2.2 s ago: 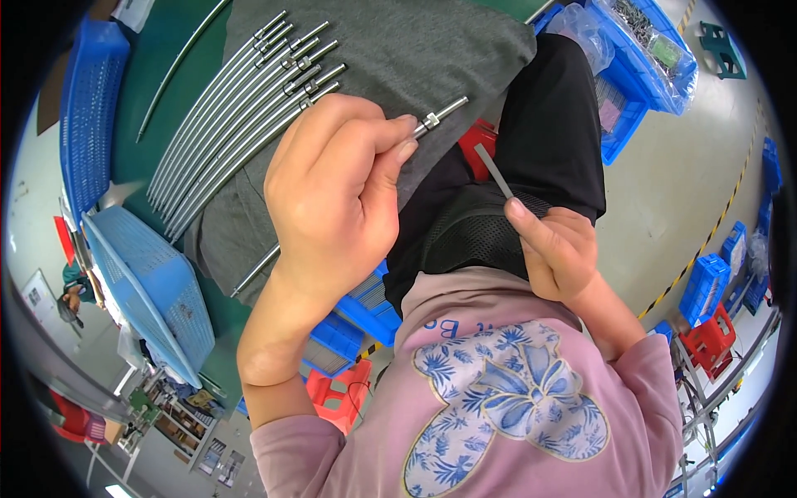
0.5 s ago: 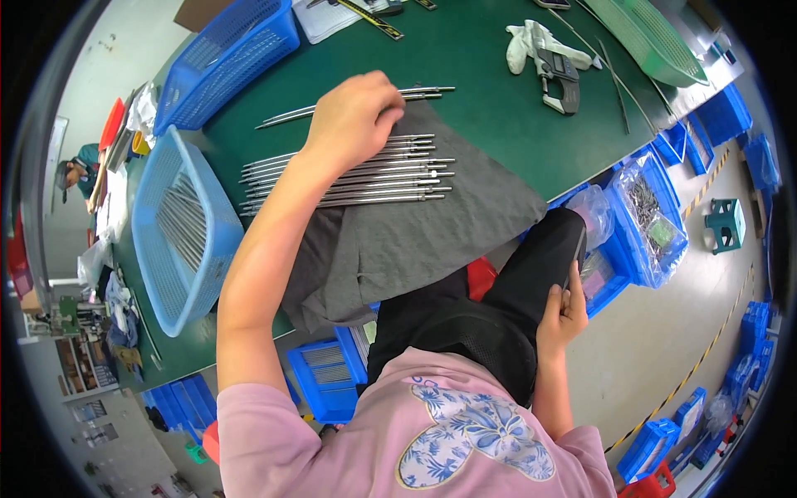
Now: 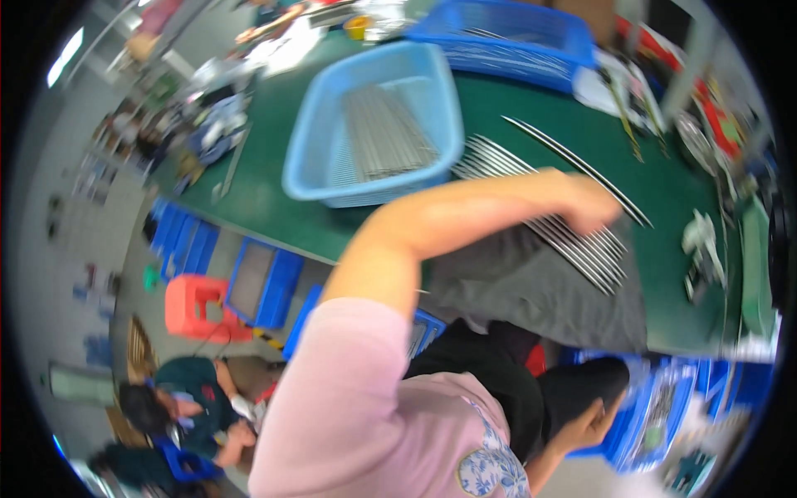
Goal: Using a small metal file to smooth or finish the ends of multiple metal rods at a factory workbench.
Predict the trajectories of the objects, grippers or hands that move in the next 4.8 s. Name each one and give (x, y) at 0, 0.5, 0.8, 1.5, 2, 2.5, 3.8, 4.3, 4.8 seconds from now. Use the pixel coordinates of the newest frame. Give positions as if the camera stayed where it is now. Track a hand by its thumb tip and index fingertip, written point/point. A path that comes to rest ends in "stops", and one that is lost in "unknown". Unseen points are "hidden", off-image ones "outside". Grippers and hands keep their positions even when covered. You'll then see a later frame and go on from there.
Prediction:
small flat metal file: hidden hidden hidden (601, 363) (596, 357) (598, 350) (593, 346) stops
steel rod with collar: (529, 168) (576, 170) (545, 283) (612, 333) (620, 338) stops
left hand: (591, 225)/(589, 223) (666, 247)/(677, 240) (570, 335)/(597, 333) (584, 339)/(596, 333) (589, 339)/(598, 335) (588, 341)/(596, 338) (582, 339)/(593, 337) (588, 332)/(593, 331) (583, 337)/(593, 334)
right hand: (599, 402)/(621, 392) (626, 370)/(648, 353) (605, 363)/(625, 337) (578, 396)/(606, 370) (568, 395)/(597, 364) (565, 398)/(598, 358) (556, 387)/(590, 355) (559, 380)/(589, 350) (558, 386)/(589, 353)

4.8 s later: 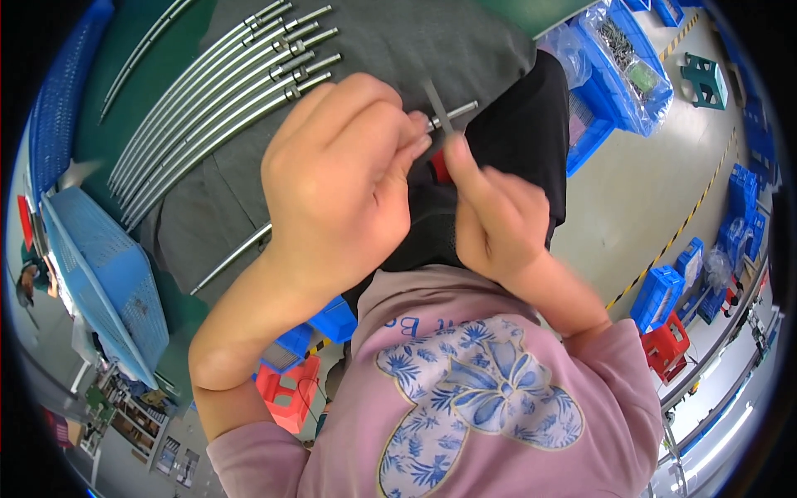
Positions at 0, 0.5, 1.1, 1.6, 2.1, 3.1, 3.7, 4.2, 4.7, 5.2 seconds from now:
small flat metal file: (441, 115) (437, 117) (446, 152) (466, 164) (435, 123) (472, 181) (453, 151) (420, 109) (417, 104) (429, 116)
right hand: (468, 196)/(444, 145) (464, 198)/(438, 144) (472, 213)/(450, 171) (485, 225)/(472, 181) (466, 205)/(447, 150) (491, 240)/(478, 198) (482, 224)/(469, 169) (455, 189)/(438, 129) (460, 197)/(432, 132) (476, 203)/(448, 136)

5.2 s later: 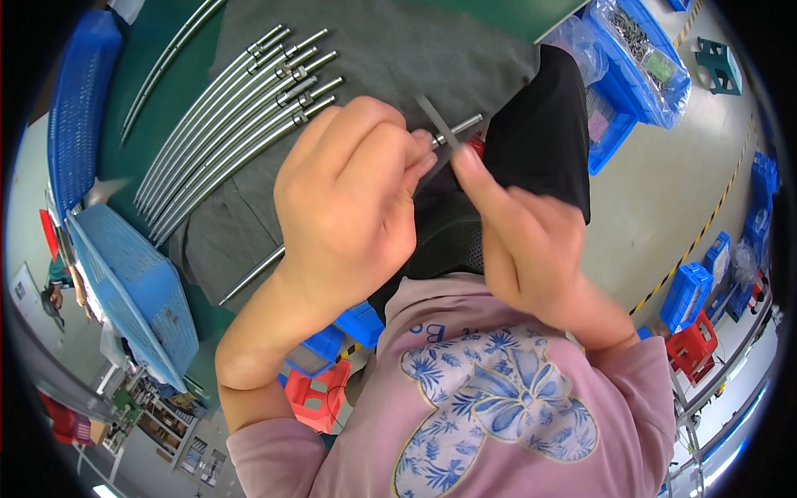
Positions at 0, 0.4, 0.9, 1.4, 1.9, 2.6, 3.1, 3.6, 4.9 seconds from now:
small flat metal file: (441, 127) (459, 156) (488, 186) (487, 178) (502, 168) (497, 168) (477, 136) (476, 136) (497, 189)
steel rod with collar: (436, 142) (436, 145) (433, 143) (432, 145) (436, 149) (445, 147) (456, 141) (455, 138) (443, 144)
left hand: (416, 163)/(409, 162) (413, 163)/(410, 158) (408, 151)/(402, 150) (412, 164)/(410, 151) (412, 160)/(413, 149) (422, 160)/(425, 146) (431, 157)/(431, 150) (427, 151)/(423, 155) (420, 150)/(415, 154)
right hand: (494, 211)/(459, 148) (495, 235)/(463, 175) (523, 247)/(500, 203) (520, 239)/(501, 195) (516, 232)/(510, 185) (509, 240)/(490, 182) (514, 225)/(480, 155) (508, 225)/(480, 151) (519, 250)/(501, 201)

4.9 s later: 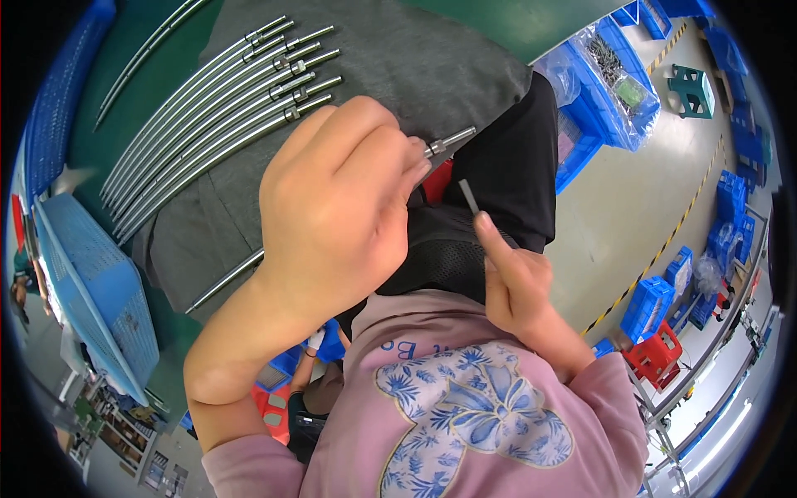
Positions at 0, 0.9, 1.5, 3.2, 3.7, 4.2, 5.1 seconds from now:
small flat metal file: (471, 200) (460, 190) (455, 189) (456, 160) (437, 131) (429, 134) (437, 152)
steel rod with collar: (430, 151) (400, 162) (398, 156) (434, 141) (430, 140) (422, 136) (419, 134)
left hand: (404, 155)/(402, 157) (400, 159)/(398, 156) (402, 161)/(400, 153) (405, 154)/(412, 142) (409, 150)/(408, 145) (394, 157)/(403, 146) (397, 155)/(395, 147)
right hand: (490, 260)/(476, 211) (485, 249)/(476, 204) (479, 249)/(471, 204) (485, 244)/(460, 171) (463, 208)/(443, 152) (447, 200)/(426, 149) (468, 222)/(447, 176)

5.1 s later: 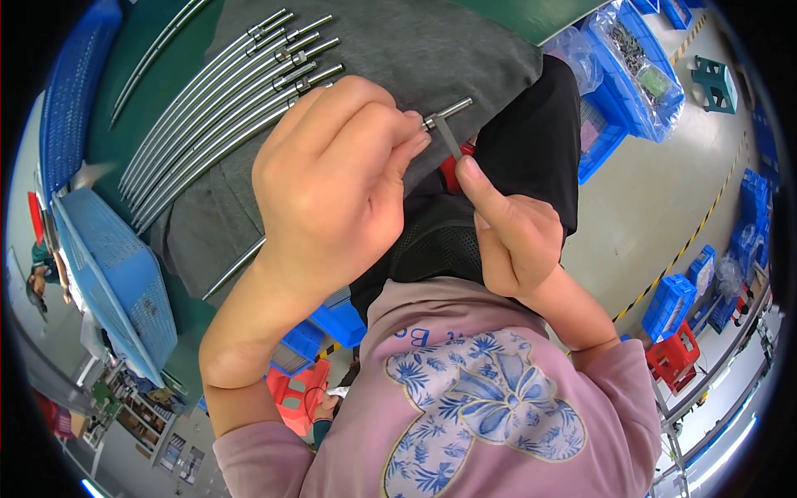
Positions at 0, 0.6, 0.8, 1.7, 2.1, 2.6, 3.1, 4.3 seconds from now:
small flat metal file: (450, 141) (452, 144) (426, 100) (455, 135) (430, 107) (450, 152) (467, 143) (476, 152)
left hand: (407, 145)/(401, 137) (406, 144)/(406, 140) (409, 136)/(399, 137) (413, 131)/(407, 135) (403, 147)/(401, 139) (400, 130)/(394, 134) (405, 139)/(396, 133) (402, 131)/(396, 129)
right hand: (483, 212)/(459, 166) (472, 207)/(443, 144) (468, 203)/(435, 134) (488, 217)/(460, 139) (465, 201)/(436, 138) (483, 217)/(458, 169) (497, 219)/(479, 169) (502, 220)/(487, 167)

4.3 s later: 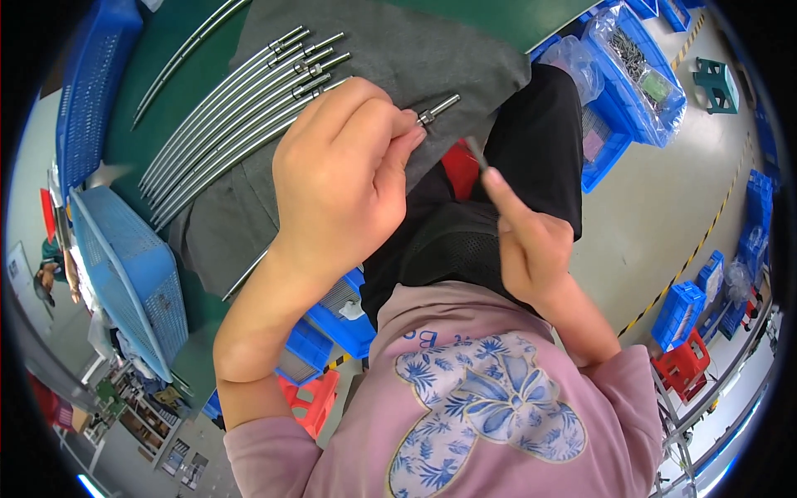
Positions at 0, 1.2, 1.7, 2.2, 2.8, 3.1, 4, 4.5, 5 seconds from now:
small flat metal file: (478, 156) (311, 5) (364, 17) (422, 37) (459, 140) (445, 147) (441, 143) (435, 146) (432, 149)
steel rod with collar: (422, 121) (179, 219) (313, 201) (398, 133) (394, 150) (418, 139) (422, 139) (420, 146) (417, 147)
left hand: (407, 136)/(401, 132) (134, 332)/(132, 314) (265, 273)/(252, 267) (402, 145)/(396, 128) (407, 152)/(398, 144) (405, 152)/(399, 147) (410, 151)/(400, 149) (406, 159)/(396, 158) (403, 157)/(392, 156)
right hand: (506, 222)/(488, 169) (321, 36)/(300, 37) (436, 72)/(449, 92) (419, 83)/(420, 105) (474, 186)/(464, 191) (463, 193)/(456, 199) (459, 179)/(460, 189) (451, 188)/(452, 195) (446, 192)/(448, 198)

